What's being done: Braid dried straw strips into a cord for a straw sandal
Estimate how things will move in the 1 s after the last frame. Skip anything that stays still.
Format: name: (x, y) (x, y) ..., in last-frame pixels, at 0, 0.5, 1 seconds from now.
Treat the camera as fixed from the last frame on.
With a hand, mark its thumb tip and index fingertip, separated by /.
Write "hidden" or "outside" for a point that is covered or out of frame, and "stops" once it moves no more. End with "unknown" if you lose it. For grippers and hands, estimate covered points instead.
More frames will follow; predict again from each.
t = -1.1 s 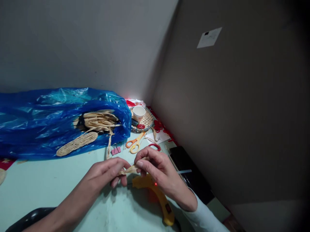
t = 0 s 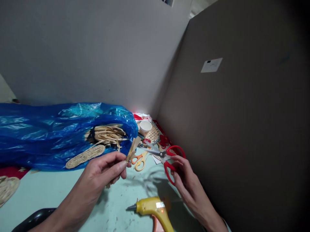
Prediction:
dried straw strip: (132, 150) (128, 150) (122, 148)
red-handled scissors: (165, 155) (158, 184) (160, 192)
left hand: (129, 159)/(128, 166) (122, 159)/(123, 163) (121, 157)/(117, 169)
right hand: (173, 172)/(170, 161) (161, 202)/(153, 173) (168, 217)/(146, 181)

